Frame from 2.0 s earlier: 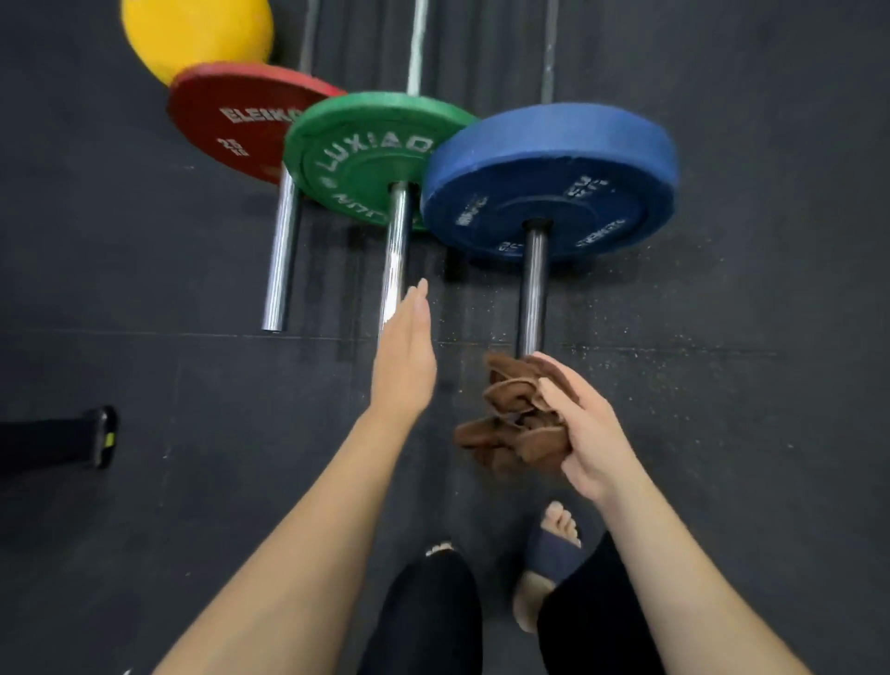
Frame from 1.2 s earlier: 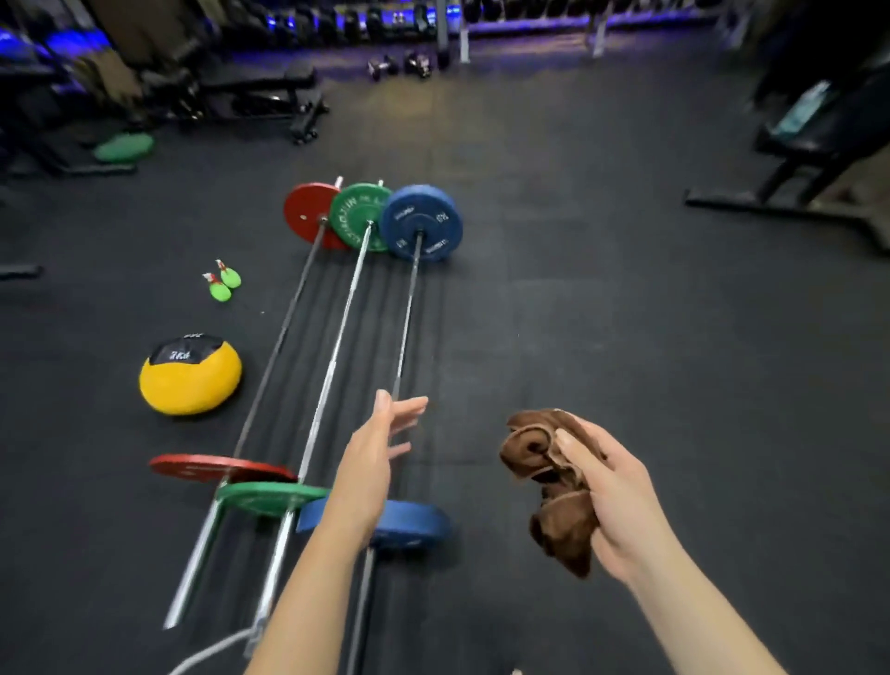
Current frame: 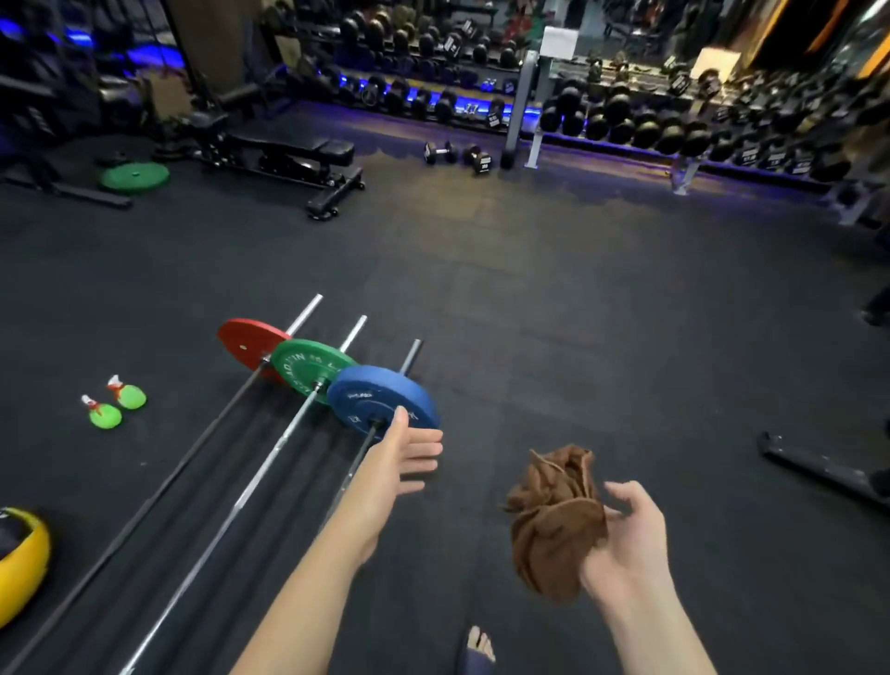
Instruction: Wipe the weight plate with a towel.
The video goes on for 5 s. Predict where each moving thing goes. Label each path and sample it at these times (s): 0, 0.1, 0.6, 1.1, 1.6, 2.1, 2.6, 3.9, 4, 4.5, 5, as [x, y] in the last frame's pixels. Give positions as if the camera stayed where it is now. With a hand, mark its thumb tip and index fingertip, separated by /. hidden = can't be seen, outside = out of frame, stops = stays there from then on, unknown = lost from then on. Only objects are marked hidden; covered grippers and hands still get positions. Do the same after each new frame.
brown towel: [553, 523] [547, 432] [464, 243] [413, 210] [406, 239] [435, 302] [425, 341] [391, 386] [393, 389] [393, 379] [392, 380]
left hand: [397, 413]/[443, 437] [411, 355]/[451, 379] [367, 205]/[399, 222] [322, 186]/[343, 199] [386, 292]/[395, 296] [405, 344]/[399, 360] [388, 371]/[374, 377] stops
right hand: [597, 489]/[557, 471] [577, 401]/[545, 394] [472, 227]/[462, 222] [408, 191]/[402, 199] [406, 228]/[390, 243] [427, 299]/[421, 303] [406, 336]/[408, 348] [396, 384]/[382, 384] [394, 387]/[384, 390] [399, 377]/[388, 380] [397, 378]/[388, 380]

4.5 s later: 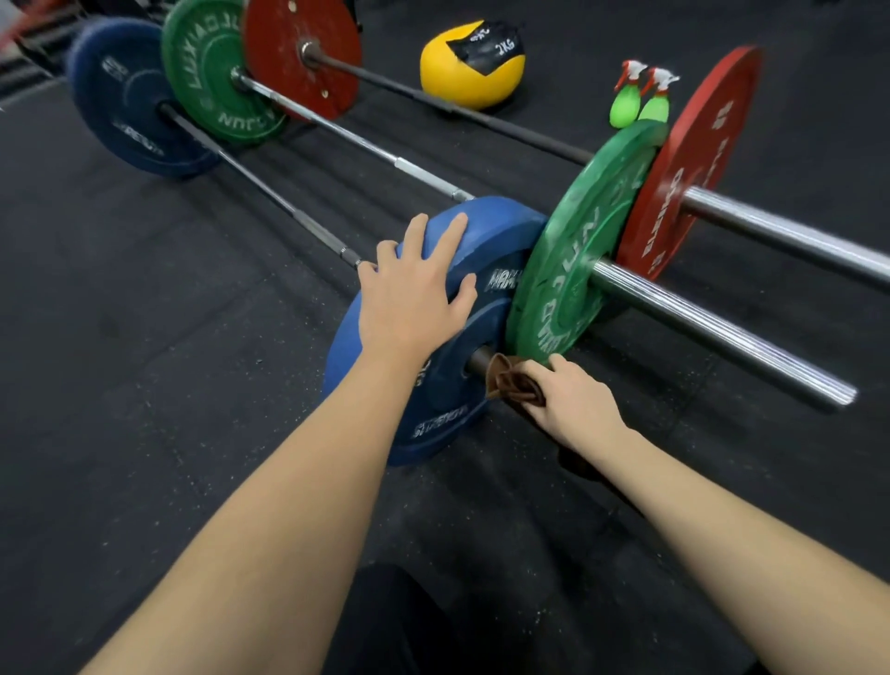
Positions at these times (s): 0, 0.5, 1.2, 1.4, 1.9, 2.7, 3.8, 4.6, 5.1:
brown towel: [515, 384] [514, 383] [536, 398] [527, 401] [546, 416] [548, 420] [594, 460] [576, 461] [561, 464]
left hand: [463, 276]/[449, 219] [465, 271]/[449, 219] [459, 274]/[445, 224] [451, 282]/[436, 230] [449, 283]/[433, 231] [449, 282]/[435, 229] [446, 288]/[429, 233] [445, 287]/[428, 233] [435, 298]/[418, 245]
right hand: [514, 399]/[516, 369] [517, 398]/[516, 371] [538, 411]/[536, 385] [528, 411]/[529, 385] [546, 433]/[546, 400] [547, 442]/[551, 401] [601, 483]/[596, 442] [577, 482]/[583, 445] [559, 485]/[562, 450]

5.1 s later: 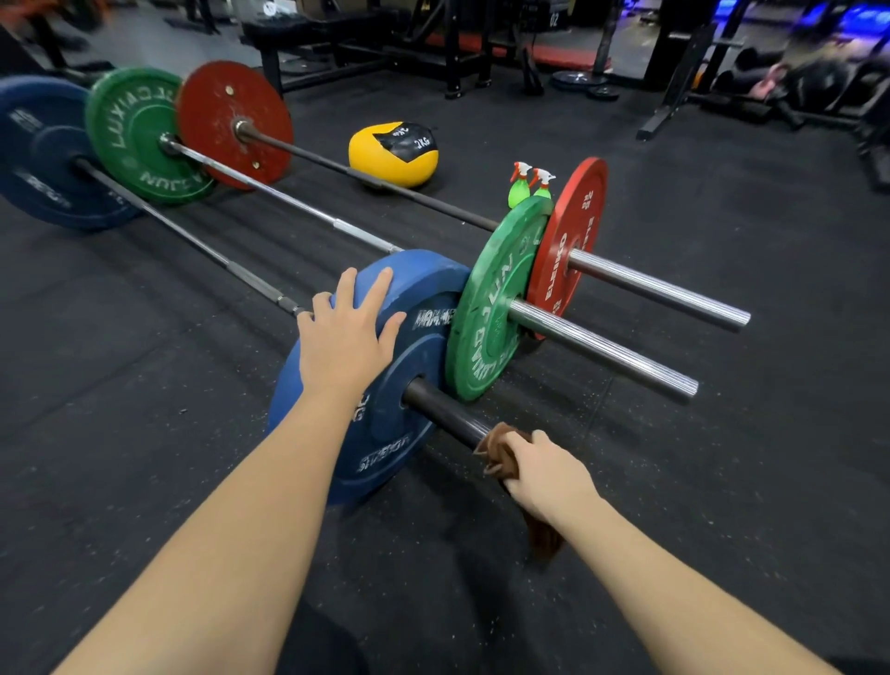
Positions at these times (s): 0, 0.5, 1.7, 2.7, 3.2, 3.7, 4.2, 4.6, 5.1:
brown towel: [502, 454] [636, 573] [410, 435] [442, 470] [416, 440] [429, 451] [489, 499] [439, 460] [495, 499]
right hand: [502, 470]/[502, 443] [615, 515]/[619, 506] [435, 422]/[415, 409] [478, 458]/[459, 438] [452, 428]/[433, 410] [461, 439]/[444, 418] [523, 484]/[502, 464] [472, 451]/[452, 432] [542, 487]/[521, 464]

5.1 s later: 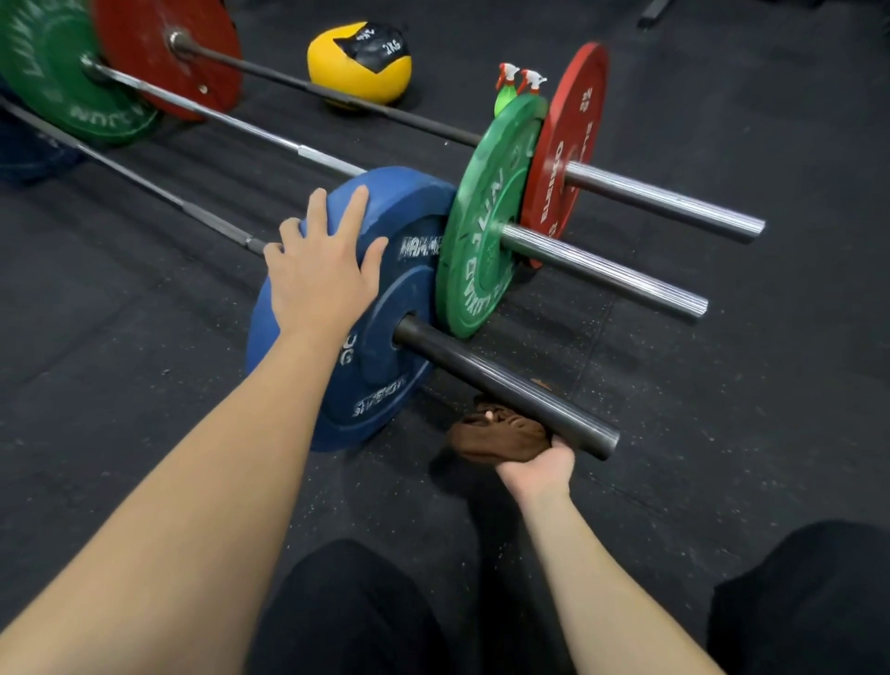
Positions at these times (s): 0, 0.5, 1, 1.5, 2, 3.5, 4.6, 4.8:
brown towel: [498, 436] [652, 454] [453, 329] [461, 337] [423, 321] [494, 353] [453, 339] [472, 348]
right hand: [546, 420]/[523, 399] [697, 453]/[672, 431] [451, 326]/[457, 320] [466, 337]/[461, 338] [431, 319]/[425, 315] [506, 361]/[493, 359] [417, 381]/[418, 371] [446, 382]/[440, 375]

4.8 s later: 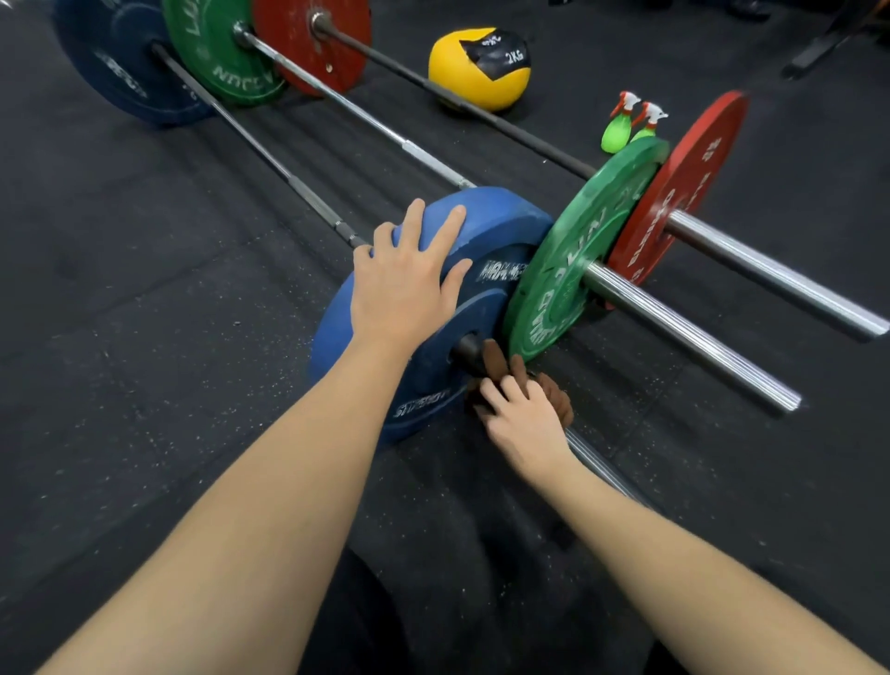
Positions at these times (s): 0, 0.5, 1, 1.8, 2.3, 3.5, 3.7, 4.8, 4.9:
brown towel: [528, 383] [543, 401] [583, 435] [596, 447] [580, 436] [578, 459] [582, 469] [694, 310] [667, 290]
left hand: [457, 258]/[448, 207] [458, 255]/[450, 205] [456, 257]/[448, 204] [454, 260]/[445, 208] [449, 266]/[438, 214] [448, 267]/[440, 215] [449, 266]/[439, 213] [592, 320]/[577, 282] [577, 336]/[547, 311]
right hand: [494, 410]/[489, 401] [478, 408]/[467, 387] [531, 458]/[513, 427] [544, 469]/[517, 430] [554, 482]/[529, 446] [574, 504]/[537, 469] [599, 531]/[557, 488] [713, 322]/[693, 284] [684, 312]/[675, 276]

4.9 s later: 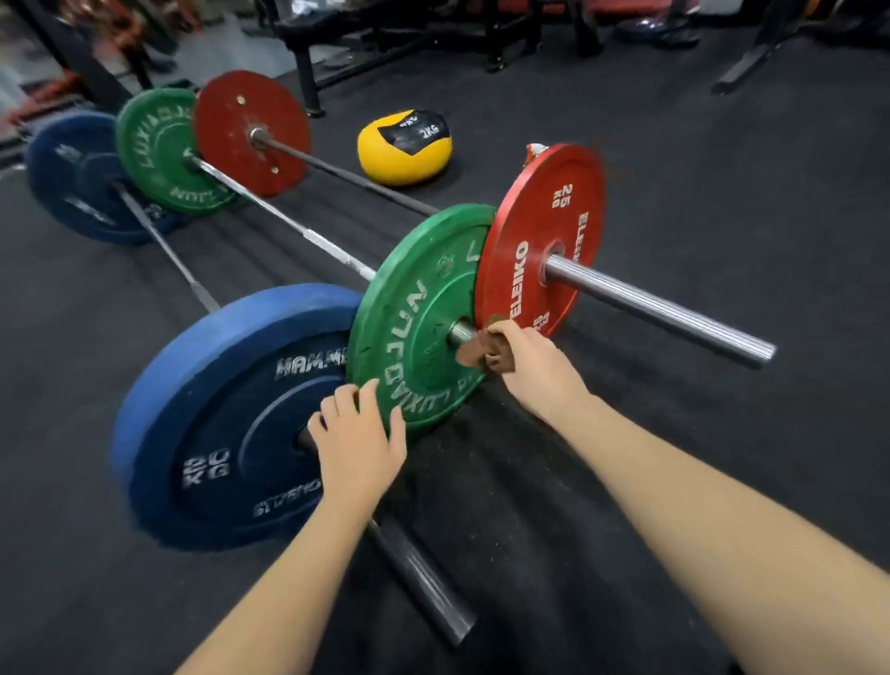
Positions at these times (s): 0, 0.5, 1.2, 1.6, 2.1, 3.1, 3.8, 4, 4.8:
brown towel: [489, 352] [501, 372] [500, 371] [505, 373] [510, 376] [483, 361] [501, 372] [475, 351] [488, 363]
left hand: [393, 414]/[366, 391] [398, 431]/[358, 420] [398, 426]/[364, 404] [400, 300]/[367, 289] [421, 260]/[404, 237] stops
right hand: [508, 372]/[495, 337] [517, 400]/[507, 359] [506, 393]/[509, 349] [515, 389]/[507, 344] [522, 381]/[506, 358] [503, 373]/[480, 341] [525, 380]/[495, 348] [496, 359]/[474, 326] [513, 363]/[488, 329]

